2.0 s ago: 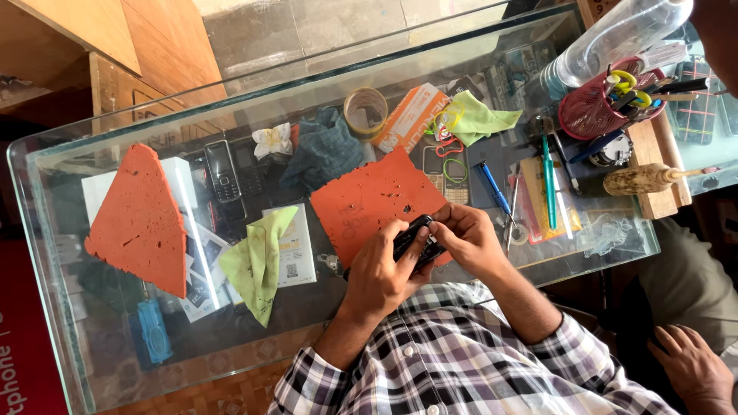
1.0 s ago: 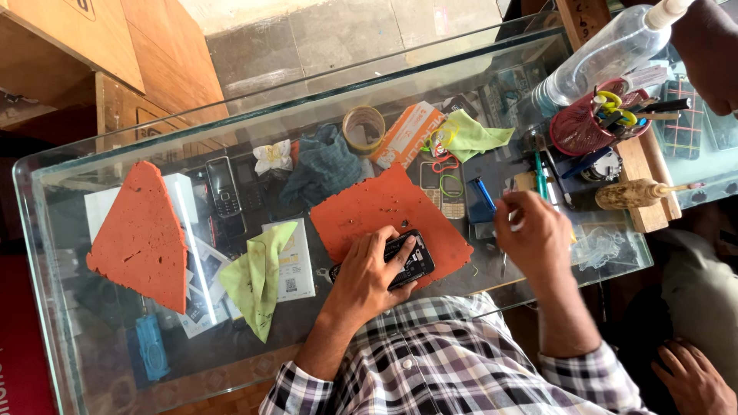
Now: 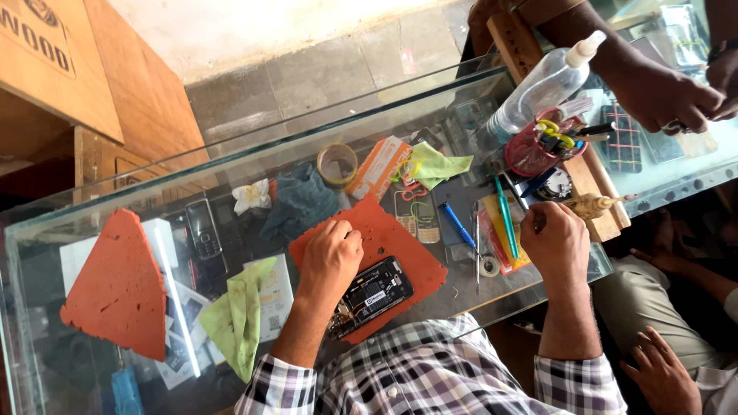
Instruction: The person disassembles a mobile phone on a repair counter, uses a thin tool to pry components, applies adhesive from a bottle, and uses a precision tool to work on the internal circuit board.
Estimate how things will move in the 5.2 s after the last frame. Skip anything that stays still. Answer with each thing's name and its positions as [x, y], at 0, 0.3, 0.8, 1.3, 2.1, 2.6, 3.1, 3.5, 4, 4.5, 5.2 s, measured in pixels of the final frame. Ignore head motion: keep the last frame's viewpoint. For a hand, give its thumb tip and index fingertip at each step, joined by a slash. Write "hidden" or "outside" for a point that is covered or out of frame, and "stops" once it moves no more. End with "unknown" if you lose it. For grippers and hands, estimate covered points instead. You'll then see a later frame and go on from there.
blue precision screwdriver: [460, 227] [460, 227] [460, 227] [460, 227] [460, 227] [456, 223] [481, 227] [432, 271] [430, 272] [426, 273] [421, 285]
left hand: [355, 241]/[352, 245] [356, 239]/[353, 238] [355, 260]/[341, 260] [360, 280]/[345, 277] [355, 281]/[344, 277] [363, 280]/[351, 275] [373, 282]/[363, 279] [397, 291]/[378, 282] stops
right hand: [529, 211]/[532, 209] [563, 177]/[569, 174] [562, 185]/[559, 183] [482, 239]/[471, 224] [505, 231]/[494, 218] [462, 239]/[463, 227] [479, 234]/[481, 216] [429, 284]/[462, 258] [424, 287]/[456, 265] [422, 290]/[449, 264] [421, 301]/[428, 281]

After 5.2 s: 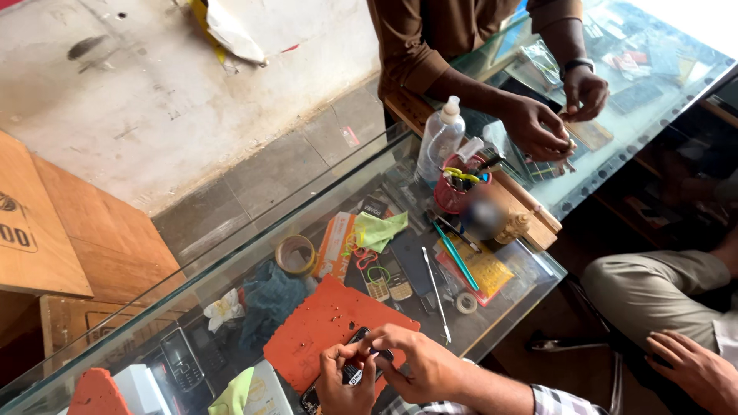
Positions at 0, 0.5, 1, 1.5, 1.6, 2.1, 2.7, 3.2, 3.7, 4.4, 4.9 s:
blue precision screwdriver: [371, 349] [360, 335] [345, 333] [336, 331] [344, 331] [341, 335] [335, 336] [326, 341] [338, 332] [335, 337] [343, 341]
left hand: [373, 355]/[351, 351] [363, 352]/[342, 341] [353, 355]/[337, 332] [354, 351]/[338, 330] [367, 352]/[337, 328] [385, 368]/[352, 339] [381, 370]/[355, 339] [381, 365]/[349, 340] [381, 366]/[355, 337] [376, 371]/[357, 340] [379, 368]/[359, 341]
right hand: [378, 364]/[375, 343] [374, 338]/[374, 318] [367, 333]/[364, 316] [357, 337]/[355, 320] [360, 328]/[357, 316] [354, 337]/[354, 322] [356, 328]/[350, 314] [350, 342]/[355, 314] [360, 328]/[356, 323] [353, 331]/[357, 323] [360, 339]/[355, 333]

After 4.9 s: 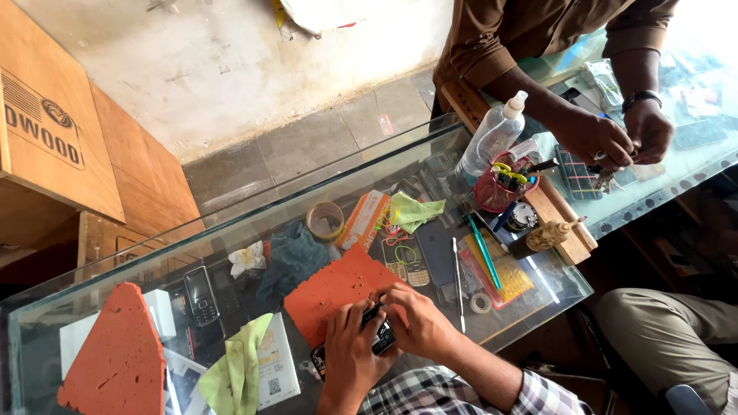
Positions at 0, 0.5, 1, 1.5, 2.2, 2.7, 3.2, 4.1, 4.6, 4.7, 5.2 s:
blue precision screwdriver: [378, 304] [379, 303] [434, 287] [437, 288] [428, 315] [415, 336] [402, 333] [394, 335] [400, 334] [393, 336] [385, 335]
left hand: [397, 343]/[383, 314] [400, 346]/[381, 313] [363, 319]/[354, 309] [341, 290]/[338, 287] [354, 319]/[344, 318] [391, 348]/[362, 336] [396, 342]/[373, 323] [392, 349]/[376, 317] [395, 344]/[376, 316] stops
right hand: [385, 311]/[382, 304] [384, 308]/[386, 302] [428, 299]/[453, 283] [431, 298]/[456, 282] [422, 326]/[448, 309] [408, 347]/[439, 329] [408, 340]/[407, 330] [399, 348]/[411, 335] [388, 341]/[407, 325] [400, 345]/[403, 333] [401, 344]/[405, 329]

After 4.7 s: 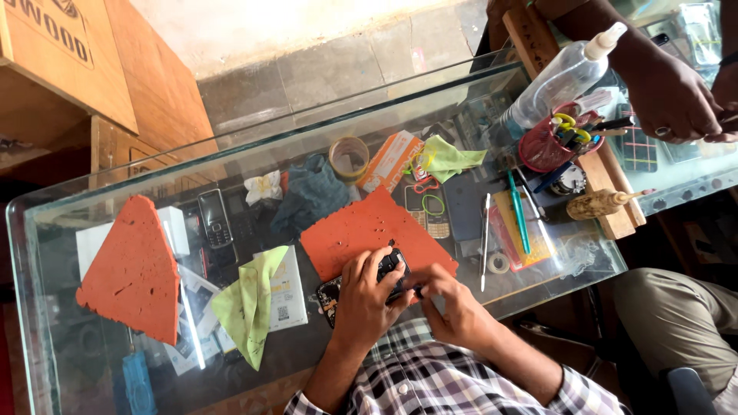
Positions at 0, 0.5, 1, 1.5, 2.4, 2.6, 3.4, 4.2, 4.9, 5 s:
blue precision screwdriver: [417, 290] [408, 288] [421, 287] [422, 287] [470, 262] [460, 272] [433, 288] [406, 275] [398, 274] [391, 271]
left hand: [412, 294]/[402, 267] [412, 296]/[402, 264] [420, 295]/[403, 266] [414, 295]/[401, 265] [369, 236]/[369, 235] [381, 249]/[376, 245] [401, 288]/[379, 274] [388, 290]/[378, 266] [384, 287]/[374, 266] [389, 285]/[372, 263]
right hand: [422, 300]/[430, 289] [422, 299]/[431, 285] [417, 305]/[436, 288] [416, 291]/[433, 294] [461, 269]/[493, 255] [453, 279]/[485, 265] [422, 295]/[458, 288] [411, 281]/[417, 273] [395, 282]/[409, 281] [401, 289]/[405, 285]

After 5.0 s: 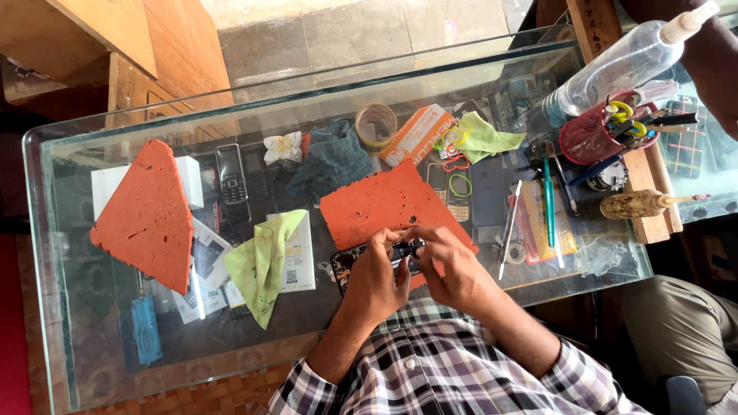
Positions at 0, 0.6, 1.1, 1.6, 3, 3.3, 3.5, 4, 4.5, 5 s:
blue precision screwdriver: [415, 244] [425, 245] [435, 263] [461, 242] [437, 243] [426, 248] [432, 250] [434, 244] [454, 232] [460, 261]
left hand: [409, 259]/[395, 234] [425, 279]/[395, 231] [423, 276]/[397, 230] [417, 321]/[423, 283] [375, 245]/[374, 241] [360, 234]/[358, 225] [362, 223]/[358, 213] [372, 213]/[364, 214] [396, 250]/[385, 241] [422, 260]/[401, 247]
right hand: [422, 263]/[430, 259] [422, 251]/[431, 231] [418, 258]/[420, 248] [450, 244]/[460, 221] [436, 251]/[451, 240] [428, 256]/[440, 251] [416, 249]/[444, 242] [427, 246]/[449, 237] [442, 241]/[477, 225] [444, 268]/[491, 260]

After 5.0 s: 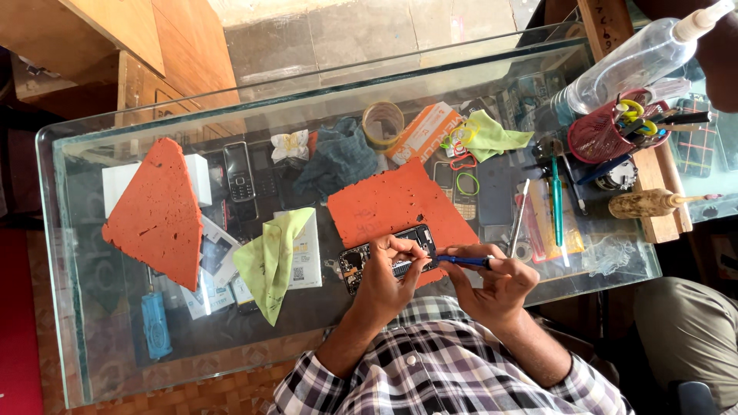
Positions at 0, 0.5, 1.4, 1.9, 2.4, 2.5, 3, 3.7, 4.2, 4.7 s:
blue precision screwdriver: [462, 261] [440, 260] [443, 246] [442, 249] [444, 247] [448, 245] [444, 244] [463, 250] [455, 248] [428, 229]
left hand: [425, 259]/[403, 246] [426, 257]/[410, 241] [412, 247]/[410, 232] [389, 198]/[387, 194] [417, 204]/[408, 204] [415, 204]/[405, 204] [402, 235]/[393, 222] [422, 254]/[397, 235] [423, 251]/[398, 236] [411, 238]/[398, 217]
right hand: [447, 268]/[493, 260] [440, 268]/[455, 258] [443, 259]/[461, 243] [437, 261]/[459, 249] [439, 260]/[462, 243] [439, 252]/[463, 240] [443, 255]/[458, 239] [447, 255]/[490, 248] [444, 256]/[483, 248] [431, 239]/[447, 227]

